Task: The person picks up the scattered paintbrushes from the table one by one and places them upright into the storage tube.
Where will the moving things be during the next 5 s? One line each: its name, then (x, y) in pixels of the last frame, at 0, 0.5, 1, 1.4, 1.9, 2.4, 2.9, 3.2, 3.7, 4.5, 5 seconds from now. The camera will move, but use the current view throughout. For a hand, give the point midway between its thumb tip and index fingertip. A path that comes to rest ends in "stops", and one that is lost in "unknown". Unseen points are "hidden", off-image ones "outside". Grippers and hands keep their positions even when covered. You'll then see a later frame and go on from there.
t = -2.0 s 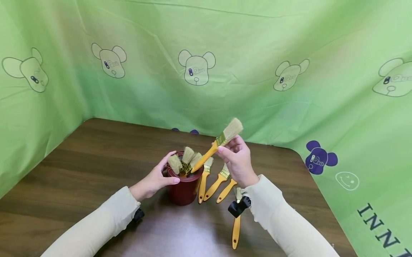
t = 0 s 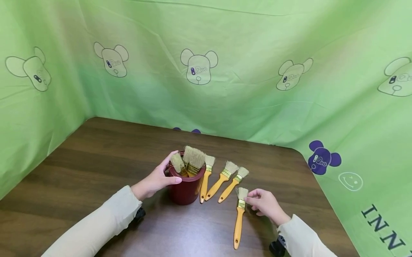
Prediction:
narrow paintbrush with yellow handle: (239, 216) (241, 216) (251, 209) (250, 209) (250, 208) (254, 197) (248, 181) (240, 168) (213, 149) (195, 148) (189, 165)
right hand: (256, 200) (255, 211) (257, 205) (254, 204) (254, 204) (259, 188) (257, 171) (250, 159) (223, 142) (208, 146) (205, 154)

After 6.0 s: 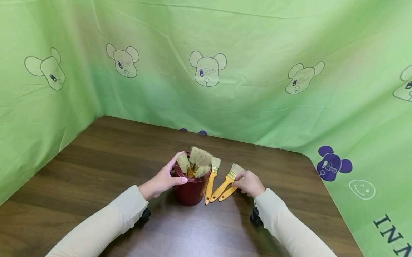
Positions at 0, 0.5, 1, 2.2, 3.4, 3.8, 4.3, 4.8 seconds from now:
narrow paintbrush with yellow handle: (235, 187) (239, 190) (263, 196) (266, 193) (274, 171) (267, 163) (246, 147) (230, 128)
right hand: (245, 184) (247, 190) (274, 199) (271, 191) (277, 167) (271, 155) (253, 139) (242, 118)

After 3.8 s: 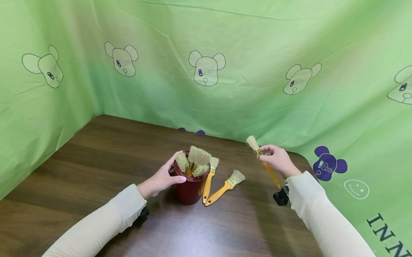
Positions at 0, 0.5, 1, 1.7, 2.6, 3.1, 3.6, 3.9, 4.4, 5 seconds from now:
narrow paintbrush with yellow handle: (265, 162) (244, 147) (229, 127) (206, 132) (196, 165) stops
paintbrush with yellow handle: (225, 188) (225, 188) (225, 188) (225, 188) (225, 188) (225, 188) (226, 187) (225, 188) (242, 187) (244, 185)
right hand: (269, 154) (251, 139) (241, 118) (221, 127) (213, 139) (238, 166) (239, 182) (239, 182) (248, 186) (246, 182)

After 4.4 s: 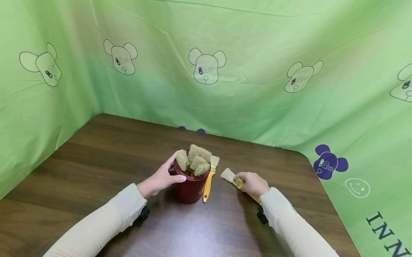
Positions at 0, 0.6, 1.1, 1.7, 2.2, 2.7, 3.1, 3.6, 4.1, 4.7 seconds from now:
paintbrush with yellow handle: (243, 187) (245, 185) (245, 185) (246, 177) (248, 155) (245, 143) (233, 133) (205, 131) (189, 142) (187, 152)
right hand: (249, 185) (247, 180) (246, 183) (249, 173) (253, 149) (255, 136) (244, 127) (218, 124) (201, 139) (199, 146)

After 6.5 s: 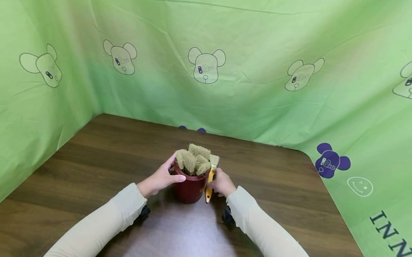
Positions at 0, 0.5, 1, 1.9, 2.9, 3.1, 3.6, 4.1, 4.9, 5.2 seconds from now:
paintbrush with yellow handle: (211, 178) (222, 185) (232, 191) (232, 190) (233, 167) (239, 154) (242, 137) (236, 126) (213, 132) (208, 141)
right hand: (221, 178) (233, 187) (248, 191) (233, 189) (240, 159) (248, 148) (254, 130) (249, 121) (228, 128) (222, 137)

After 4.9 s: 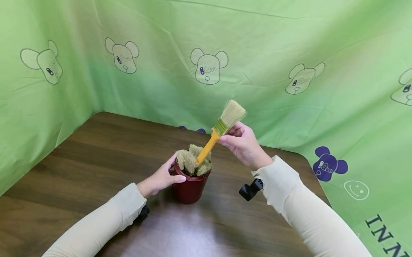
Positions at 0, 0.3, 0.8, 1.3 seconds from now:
paintbrush with yellow handle: (217, 134) (211, 142) (204, 150) (197, 161)
right hand: (230, 130) (223, 139) (216, 144) (212, 163)

